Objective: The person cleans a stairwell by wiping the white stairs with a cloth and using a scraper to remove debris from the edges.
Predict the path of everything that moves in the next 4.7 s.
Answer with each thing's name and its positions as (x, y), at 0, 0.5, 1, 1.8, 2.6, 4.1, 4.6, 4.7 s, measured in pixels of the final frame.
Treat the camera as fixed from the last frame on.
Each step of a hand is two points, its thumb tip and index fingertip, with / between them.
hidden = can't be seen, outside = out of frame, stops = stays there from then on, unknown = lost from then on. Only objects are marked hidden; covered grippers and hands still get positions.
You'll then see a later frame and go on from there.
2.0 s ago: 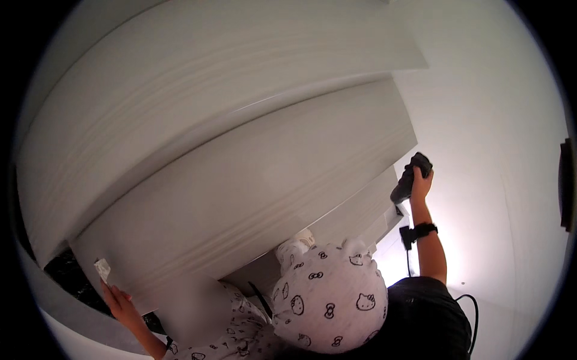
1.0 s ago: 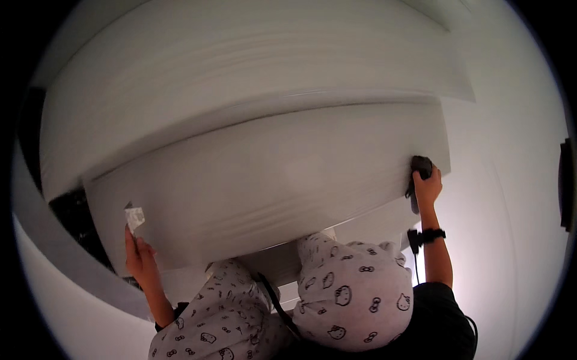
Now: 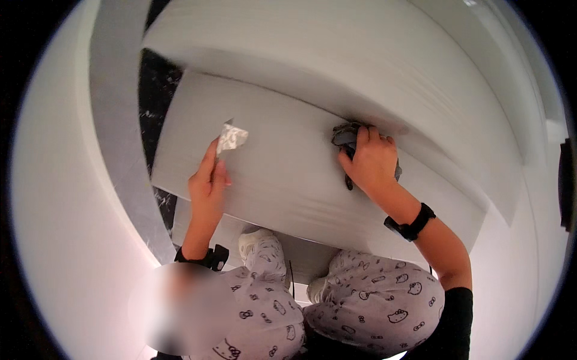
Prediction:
dark gray cloth: (361, 148) (258, 96) (237, 89) (230, 127) (225, 151) (209, 129) (369, 149) (370, 150)
metal scraper: (230, 139) (192, 167) (191, 187) (123, 178) (159, 178) (113, 261) (184, 207) (186, 203)
left hand: (221, 164)/(217, 139) (194, 181)/(183, 159) (193, 198)/(178, 174) (143, 197)/(136, 177) (164, 196)/(155, 179) (123, 273)/(115, 265) (176, 217)/(171, 206) (178, 213)/(174, 202)
right hand: (343, 153)/(360, 139) (234, 94)/(239, 87) (212, 91)/(211, 83) (228, 137)/(228, 114) (197, 172)/(195, 161) (213, 132)/(196, 121) (364, 158)/(362, 128) (363, 158)/(363, 129)

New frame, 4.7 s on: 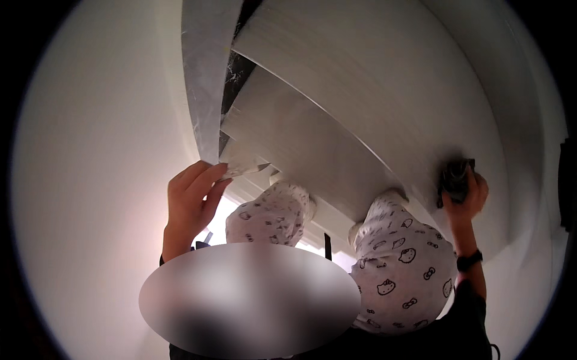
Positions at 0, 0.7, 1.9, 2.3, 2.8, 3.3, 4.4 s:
dark gray cloth: (455, 181) (460, 107) (446, 65) (456, 65) (475, 69) (477, 78) (394, 103)
metal scraper: (240, 170) (382, 87) (361, 74) (364, 72) (395, 103) (401, 107) (391, 43)
left hand: (227, 179)/(225, 169) (367, 88)/(367, 90) (349, 80)/(350, 83) (355, 75)/(354, 73) (380, 103)/(378, 102) (387, 102)/(386, 97) (382, 55)/(380, 54)
right hand: (445, 180)/(464, 158) (445, 112)/(459, 89) (431, 69)/(443, 49) (441, 68)/(453, 48) (473, 83)/(483, 58) (473, 86)/(488, 69) (384, 64)/(398, 55)

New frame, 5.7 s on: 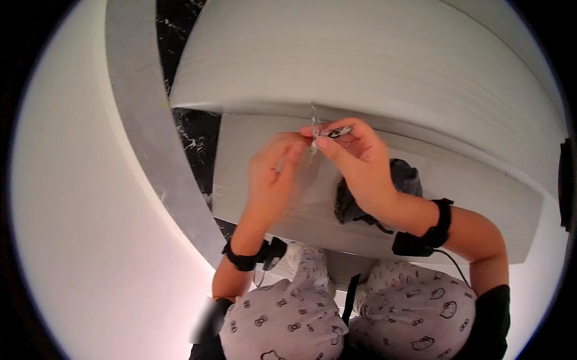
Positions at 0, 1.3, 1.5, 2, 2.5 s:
metal scraper: (320, 133) (362, 130) (348, 125) (333, 128) (337, 120)
left hand: (301, 147)/(302, 143) (348, 171)/(352, 149) (341, 170)/(345, 146) (334, 176)/(335, 145) (344, 180)/(342, 138)
right hand: (318, 142)/(317, 134) (383, 156)/(364, 122) (370, 140)/(343, 112) (352, 138)/(326, 107) (355, 135)/(327, 100)

